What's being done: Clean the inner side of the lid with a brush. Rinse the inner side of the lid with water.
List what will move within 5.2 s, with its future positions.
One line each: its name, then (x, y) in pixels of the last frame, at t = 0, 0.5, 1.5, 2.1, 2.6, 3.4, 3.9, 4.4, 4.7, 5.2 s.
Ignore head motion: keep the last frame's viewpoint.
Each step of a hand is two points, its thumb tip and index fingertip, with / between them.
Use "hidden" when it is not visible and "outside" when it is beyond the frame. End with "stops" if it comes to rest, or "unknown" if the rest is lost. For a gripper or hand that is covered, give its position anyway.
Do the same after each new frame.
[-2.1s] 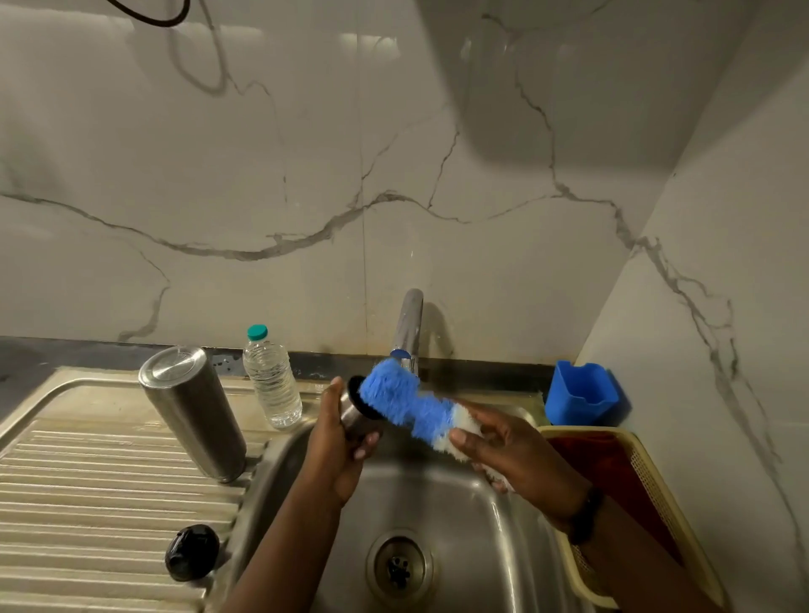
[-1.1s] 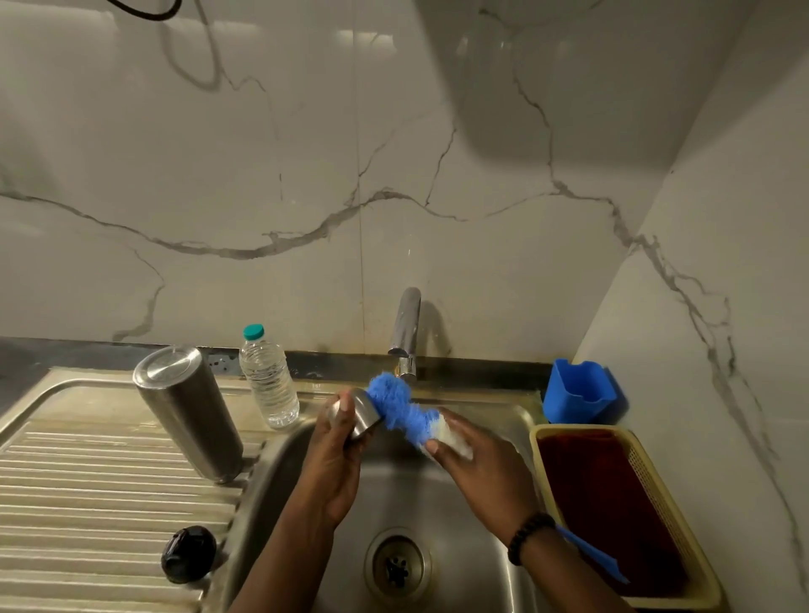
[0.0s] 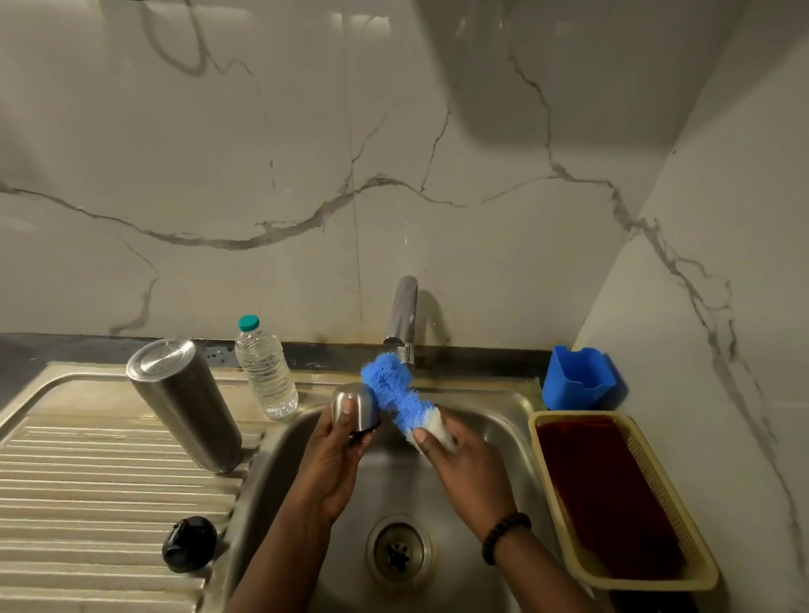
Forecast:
steel thermos cup lid: (355, 407) (356, 417) (351, 418) (351, 406) (338, 390) (399, 421) (400, 419) (392, 408) (382, 401) (375, 403)
blue and white bottle brush: (436, 428) (432, 437) (445, 405) (416, 419) (452, 433) (605, 328) (600, 334) (602, 325) stops
left hand: (361, 409)/(364, 394) (370, 414)/(357, 398) (343, 414)/(334, 391) (350, 375)/(364, 382) (334, 372)/(357, 377) (391, 396)/(401, 397) (391, 392)/(401, 394) (362, 380)/(393, 392) (352, 370)/(387, 386) (353, 373)/(382, 383)
right hand: (418, 429)/(422, 406) (413, 439)/(427, 392) (421, 414)/(418, 365) (427, 446)/(392, 398) (428, 425)/(413, 427) (618, 321)/(593, 307) (580, 331)/(570, 322) (421, 363)/(420, 349) (407, 350)/(396, 361) (394, 359)/(391, 367)

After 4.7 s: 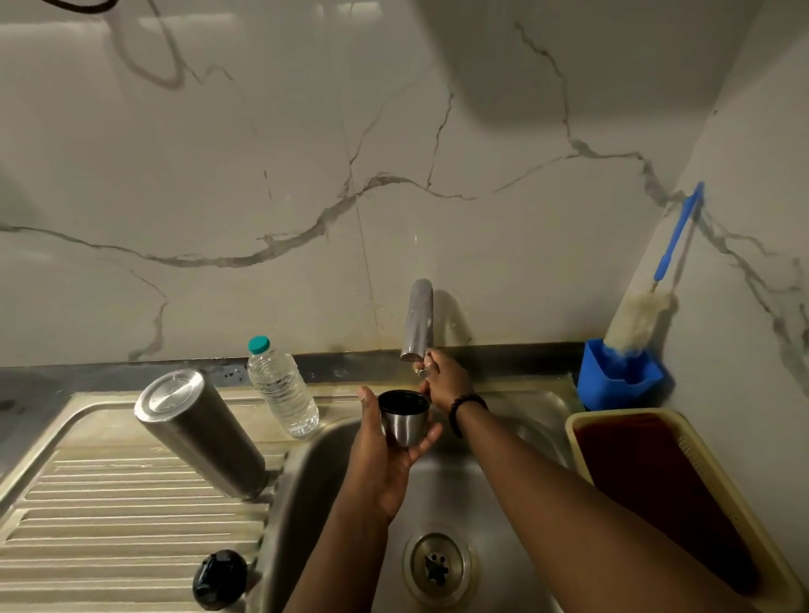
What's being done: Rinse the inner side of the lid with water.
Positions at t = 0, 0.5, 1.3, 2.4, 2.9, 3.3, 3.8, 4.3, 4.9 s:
steel thermos cup lid: (404, 417) (398, 419) (402, 408) (412, 416) (413, 438) (412, 427) (419, 422) (424, 423) (435, 402)
left hand: (370, 388)/(409, 399) (372, 389)/(403, 396) (384, 392)/(412, 395) (404, 403)/(421, 412) (404, 404)/(424, 417) (402, 400)/(423, 414) (401, 401)/(428, 417) (408, 410)/(428, 408) (419, 413)/(436, 408)
right hand: (427, 357)/(416, 368) (414, 373)/(411, 381) (406, 367)/(388, 411) (394, 417)/(404, 449) (428, 473)/(415, 457) (404, 466)/(419, 452) (400, 420)/(408, 450) (434, 407)/(419, 412) (420, 402)/(425, 371)

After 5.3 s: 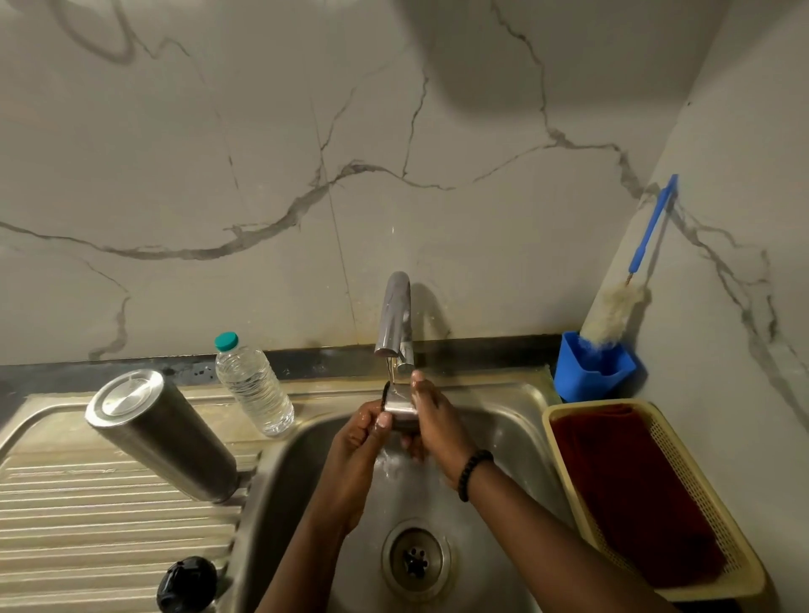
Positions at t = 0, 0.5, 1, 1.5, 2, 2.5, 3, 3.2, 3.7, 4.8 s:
steel thermos cup lid: (401, 407) (400, 412) (394, 415) (393, 425) (391, 412) (400, 417) (402, 401) (391, 415) stops
left hand: (386, 417)/(407, 416) (399, 422)/(418, 414) (377, 407)/(402, 404) (364, 408)/(399, 413) (372, 387)/(386, 393) (375, 389)/(394, 397) (396, 409)/(392, 393) (414, 437)/(396, 398) (421, 437)/(393, 393) (414, 435)/(387, 395)
right hand: (412, 376)/(395, 390) (405, 379)/(396, 397) (385, 424)/(376, 391) (397, 406)/(389, 392) (405, 387)/(387, 384) (415, 393)/(400, 390) (411, 387)/(410, 376) (393, 410)/(390, 393) (436, 399)/(414, 397) (401, 364)/(385, 349)

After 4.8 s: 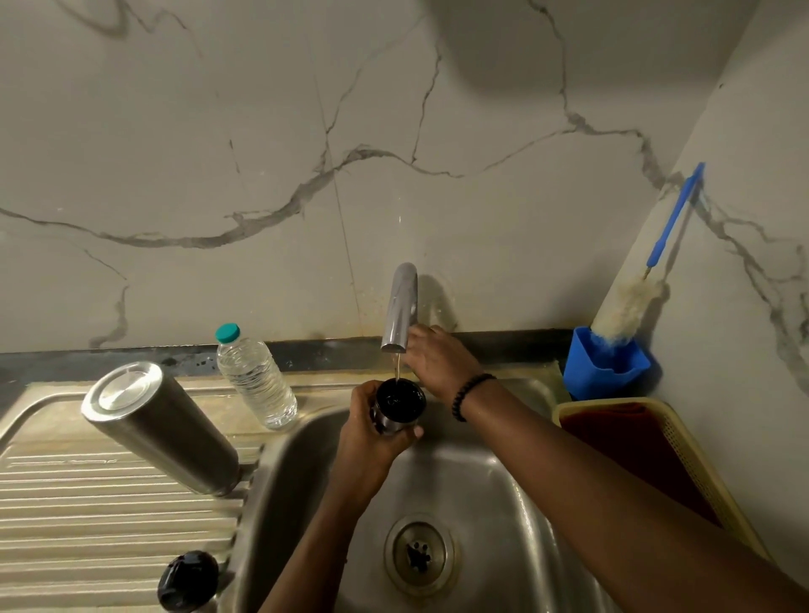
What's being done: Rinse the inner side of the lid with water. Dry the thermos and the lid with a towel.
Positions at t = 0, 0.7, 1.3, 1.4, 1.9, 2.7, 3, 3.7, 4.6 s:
steel thermos cup lid: (398, 404) (396, 411) (427, 429) (408, 448) (397, 498) outside outside outside outside
red towel: (638, 458) (638, 458) (638, 458) (638, 458) (638, 458) (638, 458) (638, 458) (638, 458) (619, 458)
left hand: (420, 431)/(392, 390) (418, 437)/(397, 391) (398, 470)/(402, 422) (420, 488)/(408, 428) (405, 527)/(393, 467) outside outside outside/(325, 532) (559, 533)/(547, 491)
right hand: (407, 359)/(390, 342) (406, 395)/(399, 393) (408, 439)/(421, 404) (403, 434)/(405, 419) (413, 495)/(399, 503) (277, 604)/(291, 601) outside outside/(360, 532) (629, 484)/(656, 470)

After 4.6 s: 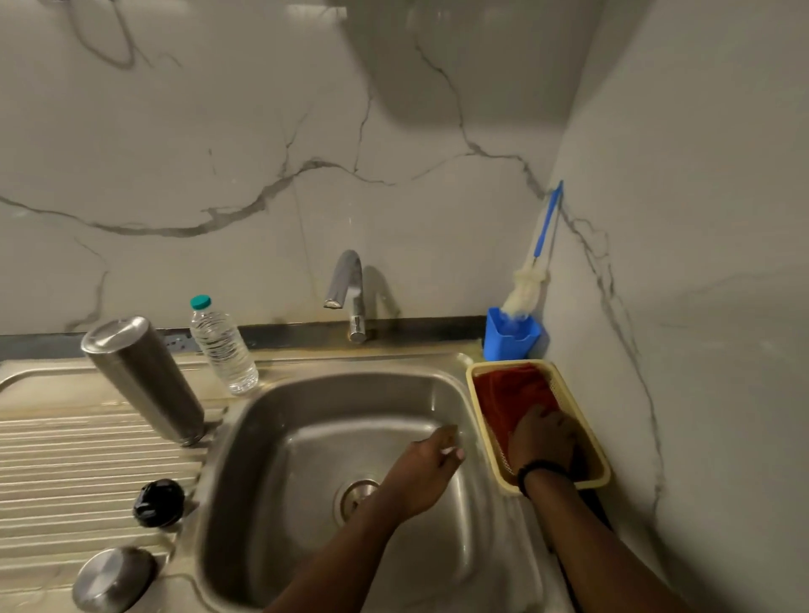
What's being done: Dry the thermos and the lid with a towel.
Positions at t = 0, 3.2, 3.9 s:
steel thermos body: (145, 379) (250, 353) (287, 373)
red towel: (516, 402) (266, 312) (269, 345)
left hand: (460, 447)/(457, 423) (279, 381)/(233, 326) (333, 383)/(301, 337)
right hand: (522, 421)/(544, 411) (234, 286)/(250, 250) (273, 359)/(253, 350)

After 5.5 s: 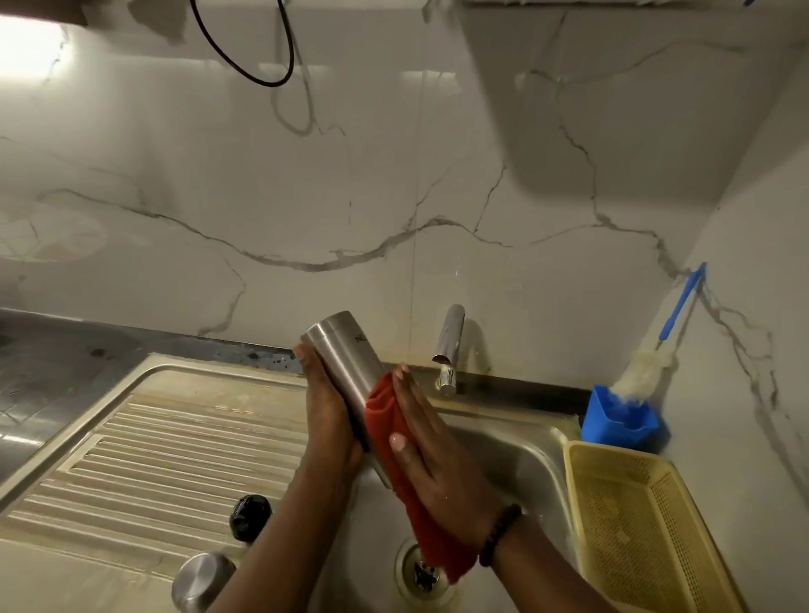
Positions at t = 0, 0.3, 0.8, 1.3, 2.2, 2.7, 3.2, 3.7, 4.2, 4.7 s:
steel thermos body: (355, 383) (387, 412) (368, 408) (404, 395) (391, 406) (396, 384) (405, 422) (394, 411) (368, 394) (349, 386)
red towel: (402, 468) (416, 431) (414, 444) (427, 373) (425, 430) (411, 394) (397, 360) (414, 397) (409, 417) (398, 398)
left hand: (314, 343)/(365, 353) (375, 345)/(395, 356) (316, 350)/(376, 356) (403, 326)/(402, 327) (365, 348)/(396, 357) (375, 316)/(393, 323) (376, 340)/(411, 347) (364, 335)/(403, 348) (347, 333)/(384, 340) (297, 359)/(350, 383)
right hand: (391, 431)/(394, 374) (393, 376)/(407, 330) (408, 417)/(414, 359) (414, 339)/(452, 297) (414, 410)/(434, 350) unknown

